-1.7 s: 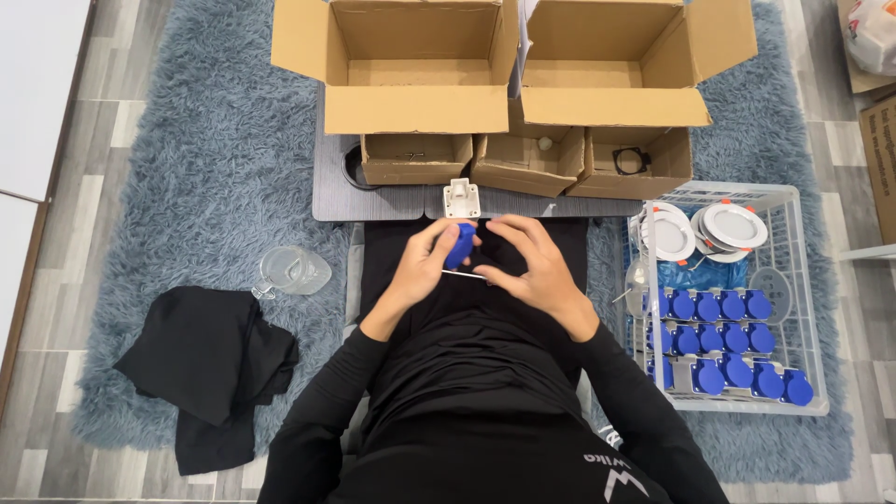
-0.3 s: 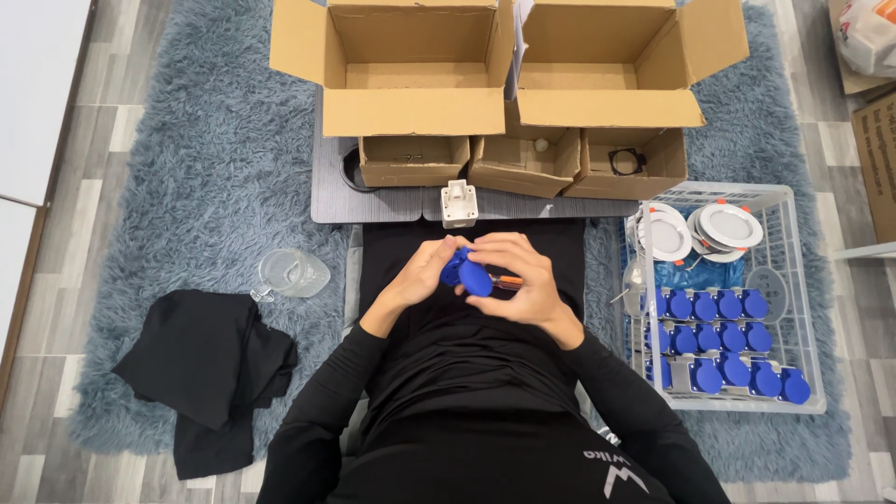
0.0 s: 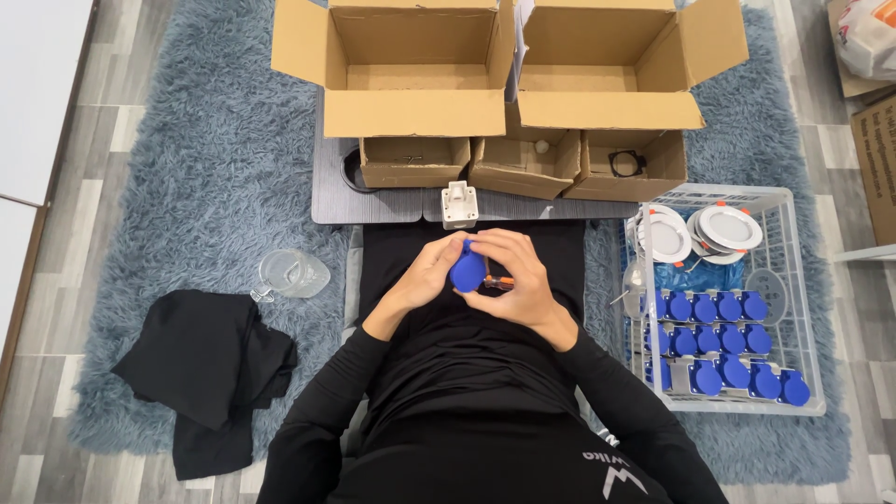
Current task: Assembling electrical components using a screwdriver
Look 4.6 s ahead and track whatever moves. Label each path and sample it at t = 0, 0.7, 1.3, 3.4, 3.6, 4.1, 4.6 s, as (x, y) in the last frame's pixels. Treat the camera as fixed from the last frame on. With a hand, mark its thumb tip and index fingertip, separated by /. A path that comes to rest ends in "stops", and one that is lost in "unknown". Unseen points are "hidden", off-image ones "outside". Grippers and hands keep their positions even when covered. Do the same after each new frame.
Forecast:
blue socket cover with flip lid: (468, 269) (473, 244) (475, 250) hidden hidden hidden hidden
left hand: (459, 238)/(485, 259) (481, 260)/(480, 224) (482, 280)/(478, 228) (405, 103)/(388, 88) (421, 161)/(420, 139) (471, 230)/(446, 184) (484, 227)/(465, 189)
right hand: (460, 281)/(473, 243) (471, 271)/(491, 221) (483, 257)/(483, 227) (545, 225)/(552, 202) (540, 225)/(545, 203) (500, 206)/(495, 204) (467, 200)/(459, 196)

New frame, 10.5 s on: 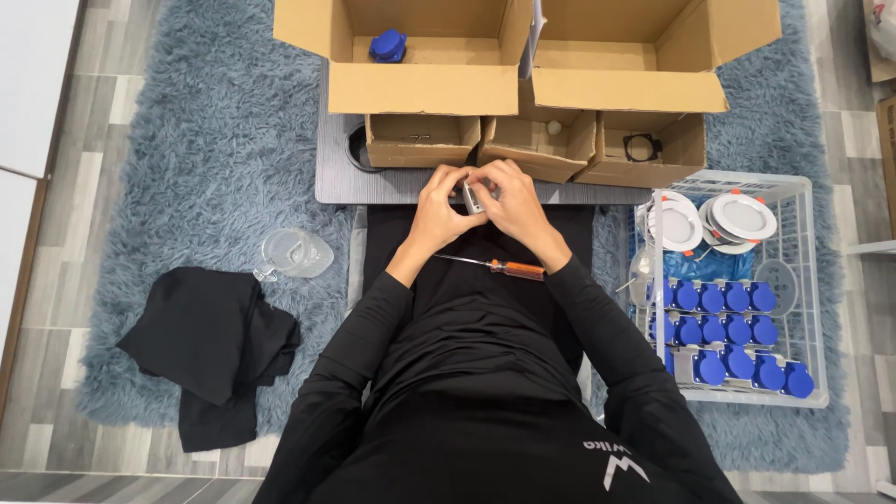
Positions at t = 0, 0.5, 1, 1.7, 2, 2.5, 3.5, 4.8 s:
right hand: (474, 185)/(469, 180) (474, 183)/(469, 178) (475, 183)/(469, 178) (474, 182)/(468, 177) (476, 181)/(470, 176) (474, 183)/(468, 177) (481, 186)/(475, 178) (500, 177)/(493, 173)

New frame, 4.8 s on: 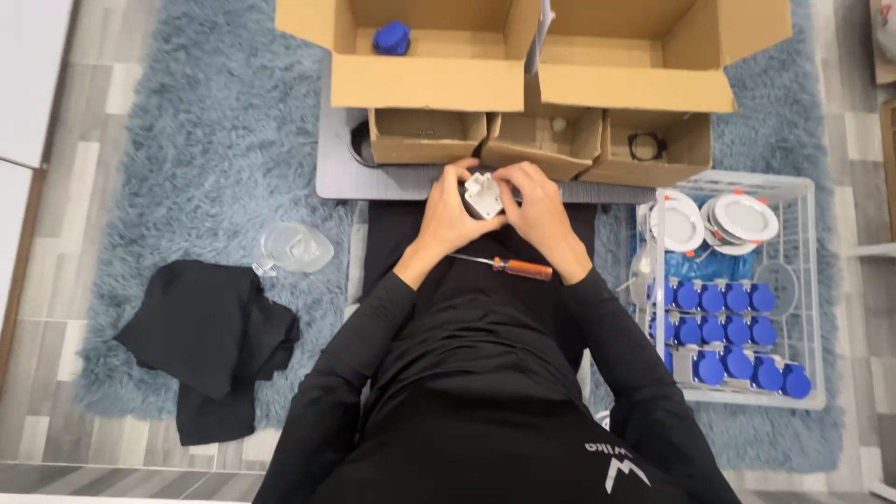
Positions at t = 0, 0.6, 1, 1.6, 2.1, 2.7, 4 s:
left hand: (503, 221)/(470, 183) (502, 221)/(489, 181) (498, 218)/(489, 182) (498, 215)/(487, 184) (496, 215)/(488, 182) (504, 220)/(491, 182) (499, 217)/(490, 170)

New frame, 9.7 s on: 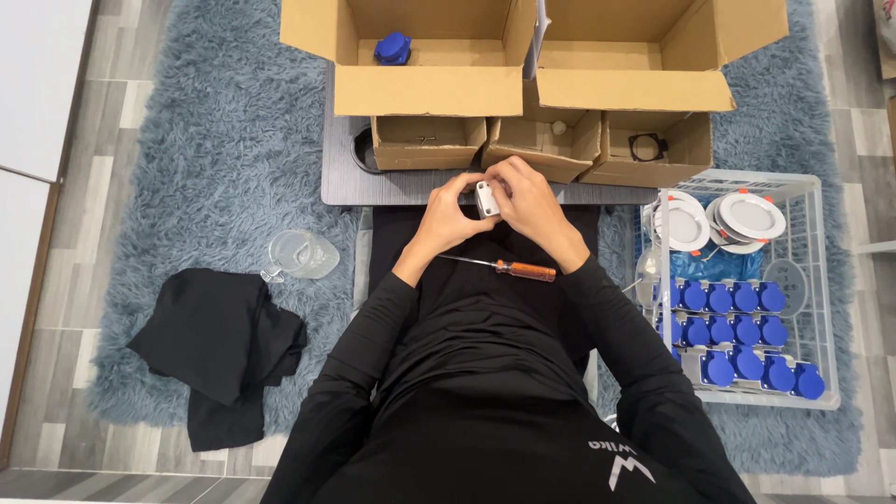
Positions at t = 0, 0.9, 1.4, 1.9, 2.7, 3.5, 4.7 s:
white plastic socket housing: (487, 199) (486, 200) (487, 198) (486, 200) (493, 197) (492, 197) (492, 216)
left hand: (498, 223)/(487, 179) (497, 223)/(486, 179) (498, 223)/(487, 179) (498, 224)/(487, 180) (499, 222)/(489, 180) (498, 222)/(489, 179) (491, 236)/(489, 202)
right hand: (494, 184)/(488, 181) (493, 185)/(487, 182) (494, 184)/(488, 182) (492, 186)/(487, 183) (510, 205)/(503, 203) (516, 201)/(510, 191) (520, 200)/(502, 185)

